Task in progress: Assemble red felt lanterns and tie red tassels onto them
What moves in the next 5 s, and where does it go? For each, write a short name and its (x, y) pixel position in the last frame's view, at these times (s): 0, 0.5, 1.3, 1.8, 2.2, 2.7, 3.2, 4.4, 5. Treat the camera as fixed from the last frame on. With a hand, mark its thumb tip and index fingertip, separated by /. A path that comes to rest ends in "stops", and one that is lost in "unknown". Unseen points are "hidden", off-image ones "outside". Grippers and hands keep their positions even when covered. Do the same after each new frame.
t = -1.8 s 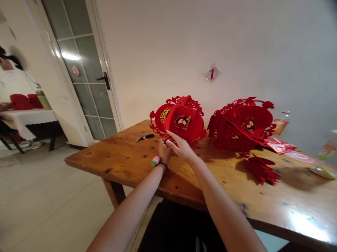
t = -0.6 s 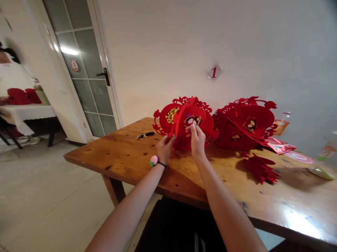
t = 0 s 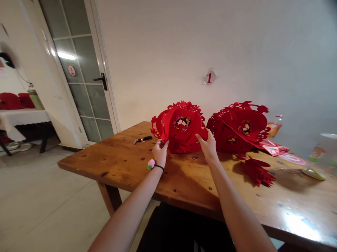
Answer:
round red felt lantern: (180, 127) (182, 126) (185, 126) (188, 125) (192, 125) (184, 124) (184, 126) (178, 115) (164, 115)
left hand: (169, 141)/(166, 139) (166, 141)/(164, 141) (174, 119)/(185, 116) (195, 133)/(194, 118) (206, 147)/(214, 140) (177, 127)/(179, 116) (190, 120)/(195, 112) (186, 117)/(188, 114) (172, 145)/(170, 143)
right hand: (196, 134)/(200, 128) (200, 134)/(200, 128) (195, 137)/(194, 131) (196, 135)/(195, 127) (260, 140)/(260, 137) (278, 158)/(277, 158) (275, 159)/(273, 159) (278, 158)/(275, 158) (256, 147)/(259, 140)

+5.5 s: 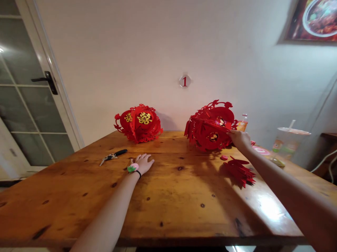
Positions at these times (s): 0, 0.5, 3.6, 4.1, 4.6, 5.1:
red felt lantern with Love lettering: (212, 127) (197, 129) (175, 148) (179, 136) (182, 137) (182, 137)
red felt heart pendant: hidden hidden (204, 146) (197, 141) (193, 175) (188, 175)
left hand: (153, 159)/(152, 156) (159, 152)/(155, 144) (137, 138)/(133, 137) (201, 153)/(195, 128) (187, 172)/(192, 175) (181, 163)/(182, 158)
right hand: (228, 133)/(228, 132) (210, 113)/(206, 113) (214, 147)/(212, 146) (210, 146)/(208, 138) (211, 147)/(207, 151) (197, 163)/(198, 168)

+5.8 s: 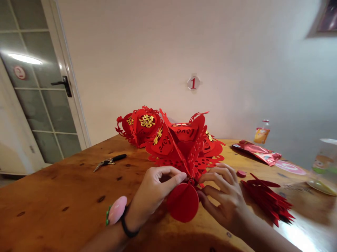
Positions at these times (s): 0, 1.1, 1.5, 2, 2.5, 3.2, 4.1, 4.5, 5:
red felt heart pendant: (183, 202) (192, 203) (194, 201) (194, 208) (197, 207) (193, 206) (285, 154) (272, 165) (221, 165)
left hand: (186, 175)/(186, 184) (188, 186)/(188, 188) (189, 181)/(188, 184) (191, 187)/(188, 189) (190, 190)/(189, 192) (190, 183)/(187, 185) (190, 180)/(186, 183) stops
right hand: (199, 191)/(202, 196) (197, 185)/(198, 188) (194, 183)/(192, 184) (194, 186)/(195, 192) (195, 189)/(198, 194) (197, 200)/(194, 191) (280, 140)/(282, 138) (260, 154)/(263, 152) (255, 159)/(255, 158)

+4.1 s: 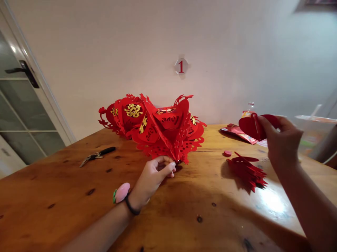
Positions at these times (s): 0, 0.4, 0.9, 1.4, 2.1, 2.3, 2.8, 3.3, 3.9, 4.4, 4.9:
red felt heart pendant: (258, 126) (249, 141) (205, 147) stops
small gold metal ring: hidden hidden hidden hidden hidden hidden hidden (188, 161) (189, 160) (190, 160) (185, 173)
left hand: (177, 163)/(174, 167) (178, 164)/(175, 167) (177, 163)/(175, 167) (177, 162)/(174, 166) (178, 162)/(176, 166) (177, 162)/(176, 164) (181, 166)/(180, 170) (178, 165)/(179, 171) (169, 156)/(168, 163) (177, 164)/(177, 171) (189, 179)/(187, 173)
right hand: (260, 119)/(262, 117) (243, 134)/(245, 133) (239, 139)/(239, 138) (202, 155)/(196, 153) (186, 170)/(180, 162) (187, 171)/(179, 166) (185, 166)/(186, 169) (189, 157)/(190, 161) (188, 161)/(192, 164) (193, 161)/(194, 162) (186, 176)/(187, 175)

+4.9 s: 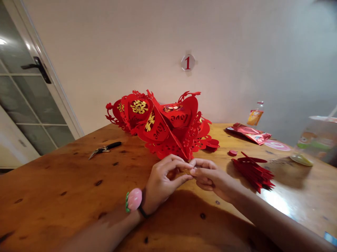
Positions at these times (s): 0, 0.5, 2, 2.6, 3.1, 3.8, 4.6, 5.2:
left hand: (193, 176)/(192, 170) (192, 176)/(189, 172) (191, 173)/(188, 169) (188, 171)/(187, 160) (185, 171)/(179, 167) (188, 174)/(174, 173) (190, 173)/(191, 169) (190, 171)/(187, 167)
right hand: (191, 173)/(192, 172) (189, 171)/(190, 175) (190, 170)/(189, 177) (191, 169)/(190, 170) (188, 173)/(188, 173) (190, 177)/(191, 177) (190, 170)/(191, 177) (190, 175)/(183, 171)

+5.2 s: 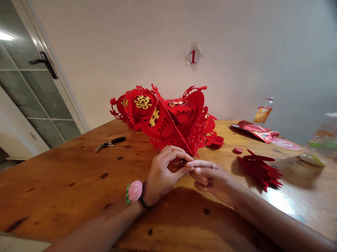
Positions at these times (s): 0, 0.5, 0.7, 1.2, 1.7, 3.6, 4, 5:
red felt lantern with Love lettering: (178, 121) (178, 121) (178, 121) (178, 121) (178, 121) (180, 135) (183, 136) (189, 144)
left hand: (195, 167)/(192, 163) (192, 164)/(191, 160) (191, 164)/(189, 158) (187, 160)/(183, 151) (187, 160)/(181, 151) (134, 132)/(135, 123) unknown
right hand: (195, 171)/(187, 166) (194, 176)/(184, 161) (194, 176)/(183, 159) (192, 177)/(182, 154) (192, 177)/(182, 154) (224, 123)/(222, 117) (232, 121)/(221, 122) (213, 122)/(223, 117)

